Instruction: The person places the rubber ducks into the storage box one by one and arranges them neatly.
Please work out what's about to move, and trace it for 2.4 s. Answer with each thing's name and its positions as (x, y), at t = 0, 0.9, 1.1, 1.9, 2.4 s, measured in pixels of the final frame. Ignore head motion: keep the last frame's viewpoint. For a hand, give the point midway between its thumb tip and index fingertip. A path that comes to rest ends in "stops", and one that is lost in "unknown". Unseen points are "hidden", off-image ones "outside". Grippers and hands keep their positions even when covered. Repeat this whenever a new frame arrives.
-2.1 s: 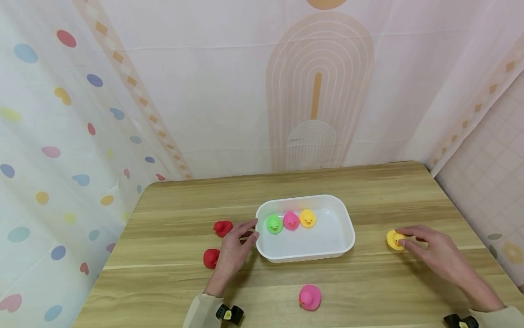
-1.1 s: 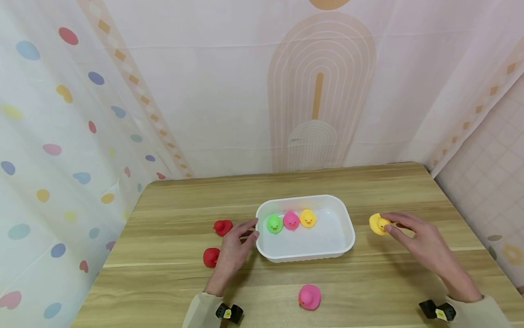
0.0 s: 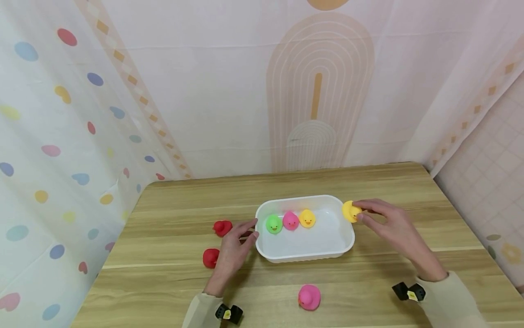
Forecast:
yellow rubber duck: (352, 211) (334, 213) (331, 213) (325, 217) hidden
right hand: (341, 210) (323, 212) (319, 212) (312, 215) unknown

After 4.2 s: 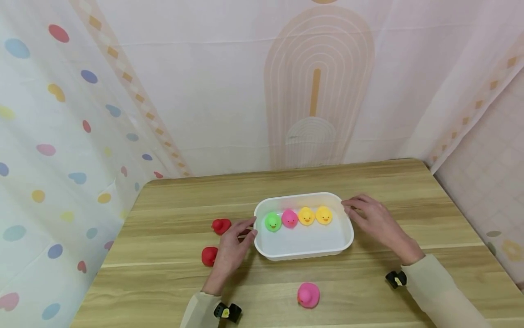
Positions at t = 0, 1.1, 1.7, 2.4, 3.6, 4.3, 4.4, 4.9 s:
pink rubber duck: (309, 295) (309, 295) (309, 295) (309, 295) (306, 283) (291, 256) (289, 252) (281, 241)
left hand: (245, 224) (258, 235) (287, 268) (300, 295) (294, 287) (277, 260) (275, 255) (269, 242)

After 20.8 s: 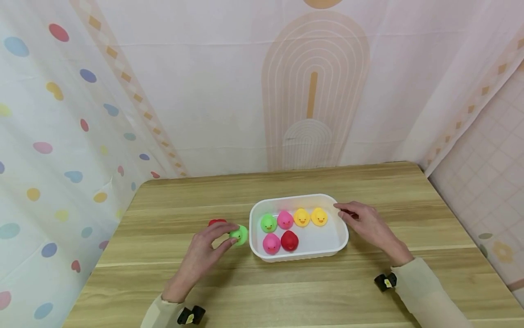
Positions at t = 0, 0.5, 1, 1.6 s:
green rubber duck: (239, 235) (247, 232) (260, 229) hidden
left hand: (227, 234) (234, 230) (248, 226) unknown

